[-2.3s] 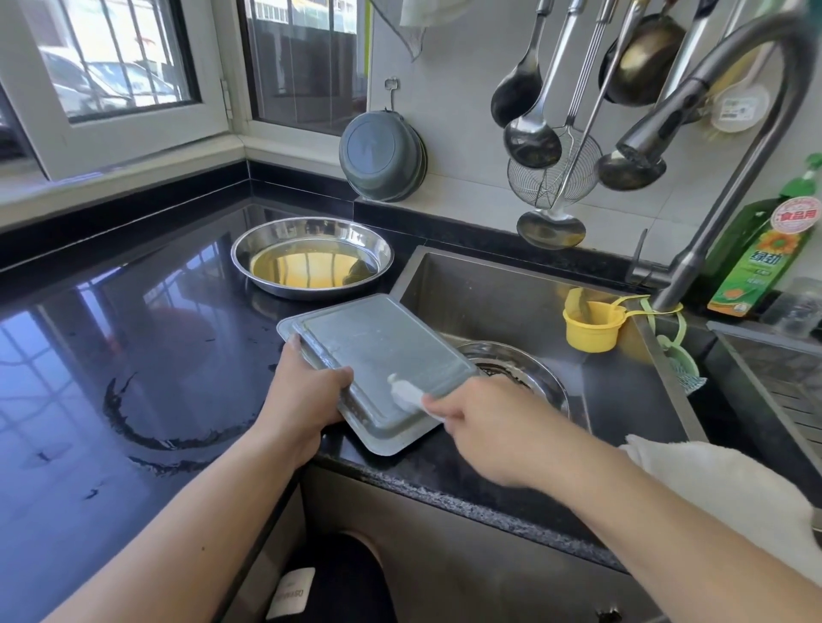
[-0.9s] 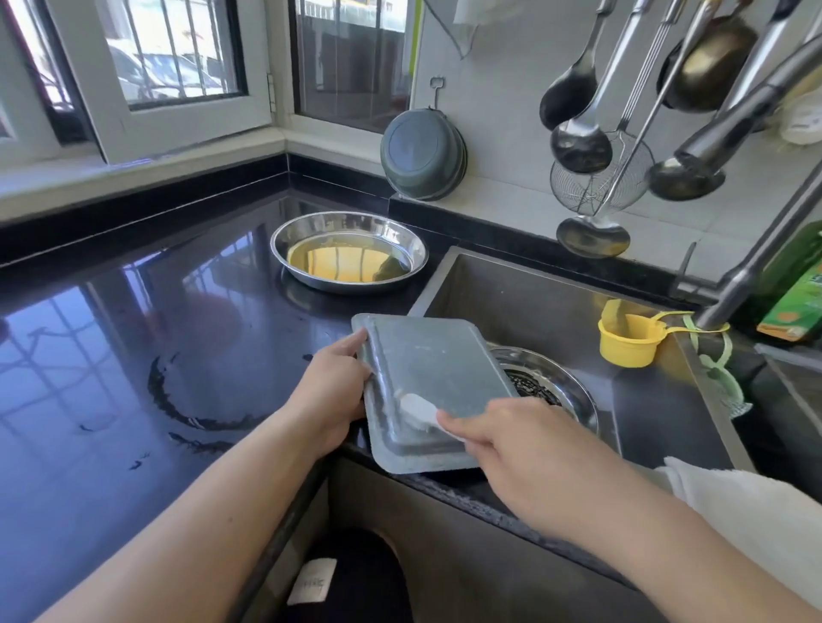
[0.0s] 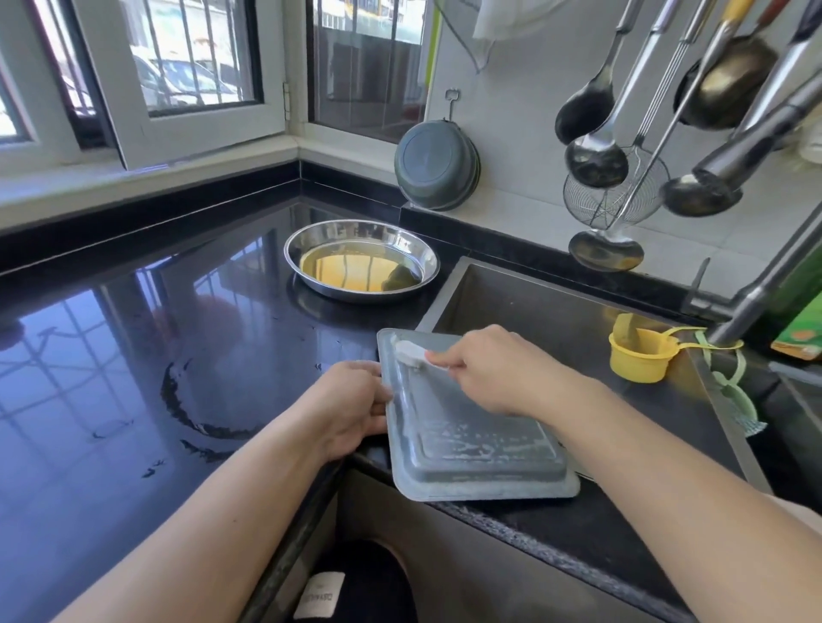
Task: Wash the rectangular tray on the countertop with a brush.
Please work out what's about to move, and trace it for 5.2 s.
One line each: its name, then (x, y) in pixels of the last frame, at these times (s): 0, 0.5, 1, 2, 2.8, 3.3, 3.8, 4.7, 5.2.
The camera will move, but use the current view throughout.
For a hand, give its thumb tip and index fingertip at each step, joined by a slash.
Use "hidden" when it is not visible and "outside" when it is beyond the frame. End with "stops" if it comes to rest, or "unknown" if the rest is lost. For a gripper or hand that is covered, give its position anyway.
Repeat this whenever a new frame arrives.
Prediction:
gray rectangular metal tray: (469, 417) (474, 419) (471, 414) (472, 422) (436, 401) stops
small white scrub brush: (426, 358) (443, 373) (462, 416) (463, 406) (446, 429) (497, 378) (502, 368) (531, 458) (507, 439)
left hand: (386, 399)/(411, 383) (385, 404)/(419, 390) (381, 404)/(414, 387) (382, 407)/(421, 399) (395, 387)/(399, 342) (390, 383)/(398, 343) (394, 382)/(399, 343) (396, 381)/(406, 343) (397, 379)/(409, 343)
right hand: (456, 359)/(419, 349) (475, 372)/(433, 361) (488, 417)/(447, 404) (491, 409)/(451, 393) (477, 432)/(438, 417) (516, 375)/(485, 367) (518, 373)/(489, 364) (559, 474)/(520, 450) (528, 440)/(493, 427)

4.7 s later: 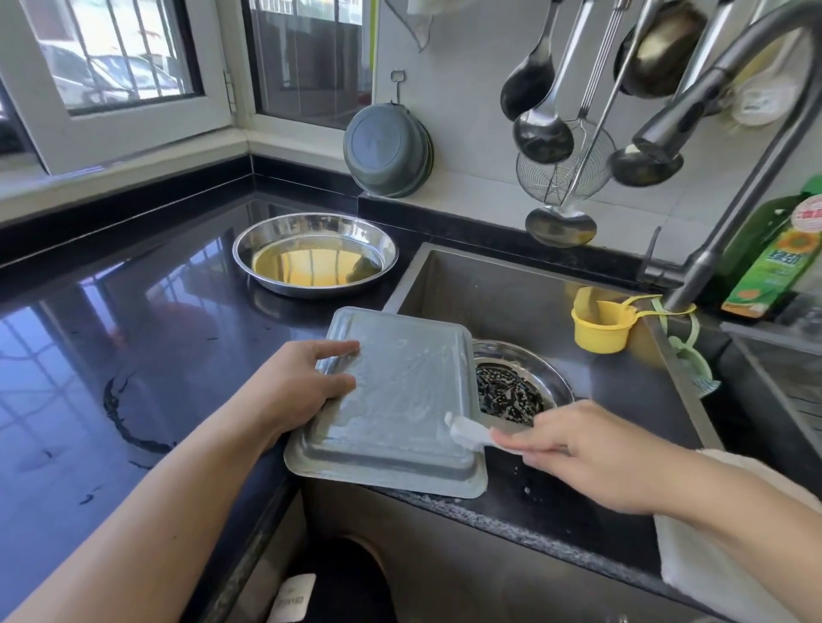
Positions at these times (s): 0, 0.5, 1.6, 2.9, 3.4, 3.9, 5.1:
gray rectangular metal tray: (396, 396) (393, 394) (374, 394) (370, 381) (367, 392) (338, 395) (266, 384)
small white scrub brush: (489, 439) (464, 424) (473, 426) (285, 458) (508, 449) (470, 419) (326, 427)
left hand: (353, 375)/(361, 336) (353, 374)/(364, 336) (329, 363)/(331, 346) (330, 380)/(355, 364) (439, 515)/(423, 410) (274, 471)/(339, 434) (223, 386)/(245, 350)
right hand: (517, 452)/(477, 433) (485, 422)/(450, 413) (492, 442)/(457, 401) (338, 440)/(312, 434) (537, 456)/(506, 434) (497, 418)/(495, 427) (341, 415)/(367, 420)

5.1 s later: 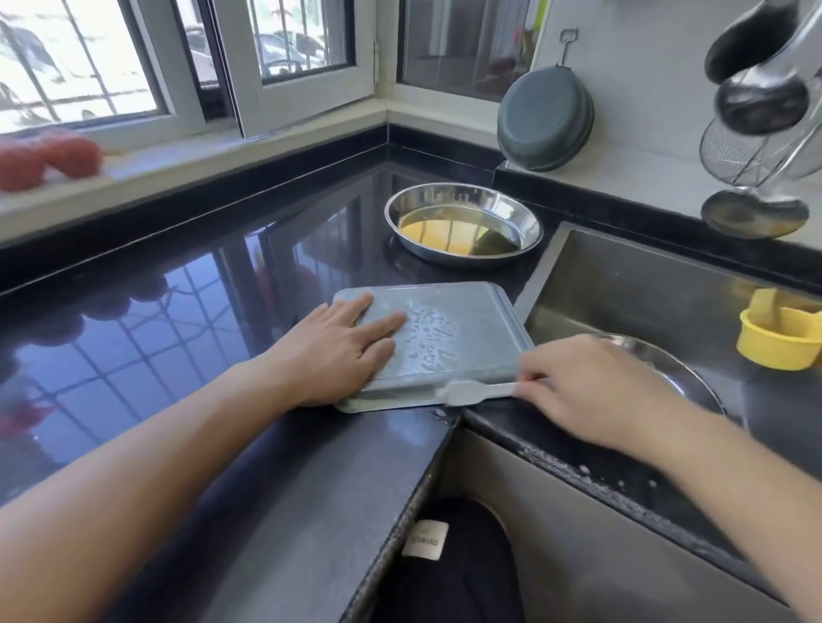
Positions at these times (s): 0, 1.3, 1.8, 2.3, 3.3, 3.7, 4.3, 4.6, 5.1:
small white scrub brush: (492, 390) (488, 390) (535, 368) (541, 352) (517, 342) (423, 370) (394, 356) (389, 296) (369, 303)
left hand: (391, 337)/(405, 307) (394, 347)/(412, 317) (404, 338)/(396, 349) (408, 333)/(399, 326) (345, 332)/(351, 319) (344, 313)/(364, 308) (340, 342)/(343, 287) (344, 339)/(349, 315) (337, 334)/(341, 329)
right hand: (508, 381)/(535, 391) (508, 383)/(536, 388) (552, 365)/(566, 387) (554, 353)/(585, 383) (544, 347)/(547, 354) (439, 365)/(458, 376) (421, 355)/(426, 352) (419, 295)/(419, 291) (403, 300)/(404, 298)

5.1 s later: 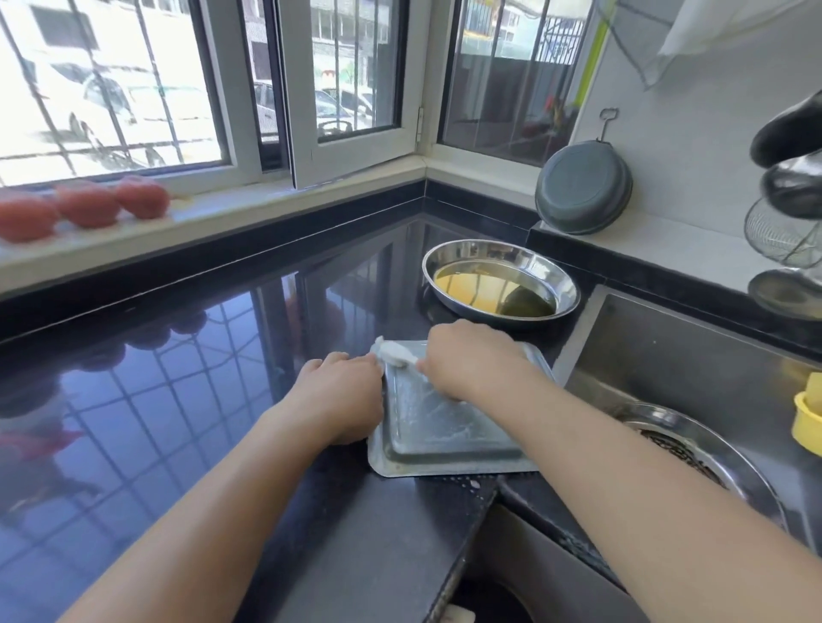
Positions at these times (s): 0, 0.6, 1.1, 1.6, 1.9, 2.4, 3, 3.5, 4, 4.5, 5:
small white scrub brush: (407, 358) (408, 348) (478, 342) (534, 352) (519, 355) (540, 357) (541, 385) (567, 409) (582, 445) (497, 367) (440, 405)
right hand: (442, 358)/(442, 356) (440, 348)/(440, 346) (502, 341)/(517, 348) (548, 354)/(567, 373) (543, 354)/(562, 372) (549, 358)/(584, 381) (557, 381)/(604, 402) (581, 405)/(632, 438) (597, 452)/(646, 482) (517, 370)/(530, 380) (462, 401)/(495, 410)

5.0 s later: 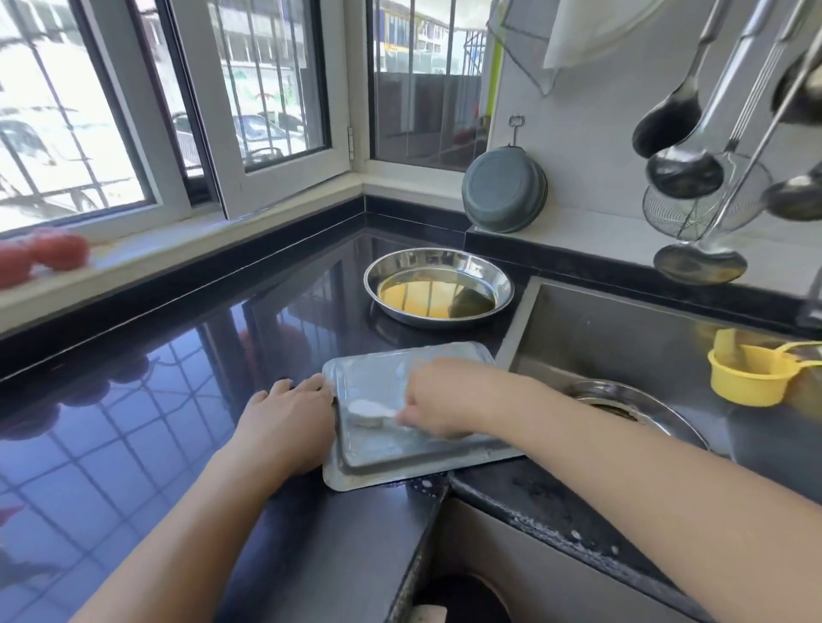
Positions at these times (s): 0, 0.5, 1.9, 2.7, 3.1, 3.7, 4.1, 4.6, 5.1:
gray rectangular metal tray: (421, 411) (433, 412) (407, 452) (405, 443) stops
small white scrub brush: (384, 414) (583, 395) (538, 412) (530, 418) (534, 416) (538, 498) (569, 526) (538, 529) (578, 513)
left hand: (314, 413)/(330, 399) (414, 370)/(395, 357) (454, 393)/(458, 376) (444, 376)/(437, 384) (441, 373)/(436, 384) (437, 377)/(433, 390) (437, 378)/(433, 387) (436, 377)/(432, 390) (443, 377)/(433, 384)
right hand: (406, 406)/(435, 410) (598, 397)/(631, 437) (569, 434)/(567, 440) (554, 462)/(536, 442) (544, 445)/(558, 458) (605, 570)/(583, 571) (581, 526)/(636, 548) (552, 516)/(572, 518) (593, 506)/(619, 523)

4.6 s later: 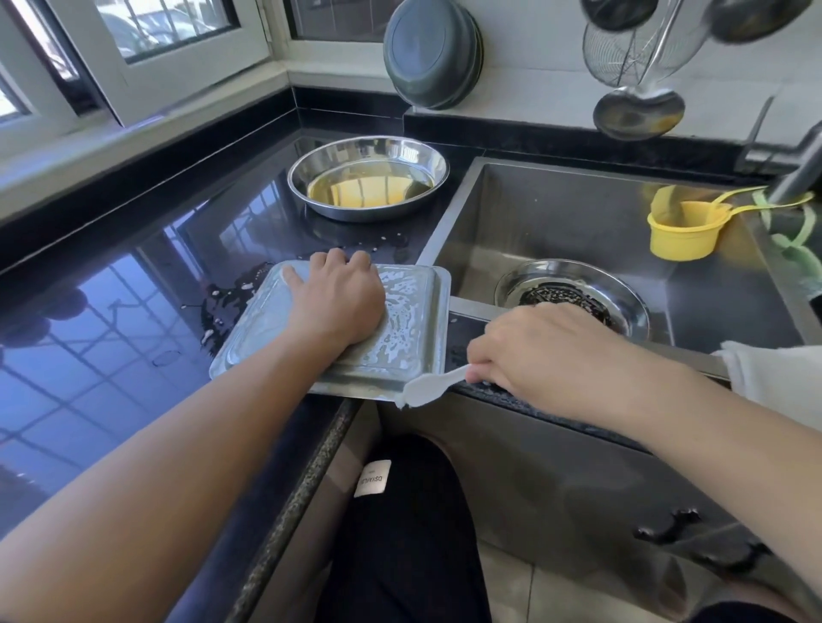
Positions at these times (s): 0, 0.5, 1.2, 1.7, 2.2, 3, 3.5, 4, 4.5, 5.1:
gray rectangular metal tray: (337, 326) (338, 326) (351, 370) (347, 364) (351, 364) (362, 348) (367, 351) (377, 350) (375, 350) (364, 345)
small white scrub brush: (448, 380) (483, 362) (533, 343) (478, 381) (450, 344) (477, 327) (385, 315) (349, 265) (306, 287) (312, 360)
left hand: (359, 264)/(361, 279) (366, 263)/(363, 274) (412, 327)/(436, 318) (357, 304)/(330, 279) (355, 304)/(326, 273) (357, 285)/(330, 265) (307, 292)/(315, 267) (259, 310)/(274, 284) (246, 315)/(254, 269) (245, 316)/(263, 279)
right hand: (456, 366)/(482, 368) (494, 353)/(522, 365) (556, 342)/(551, 344) (511, 396)/(487, 388) (480, 343)/(471, 365) (491, 327)/(459, 323) (422, 301)/(400, 302) (375, 278)/(366, 278) (331, 289)/(323, 305) (338, 351)/(320, 358)

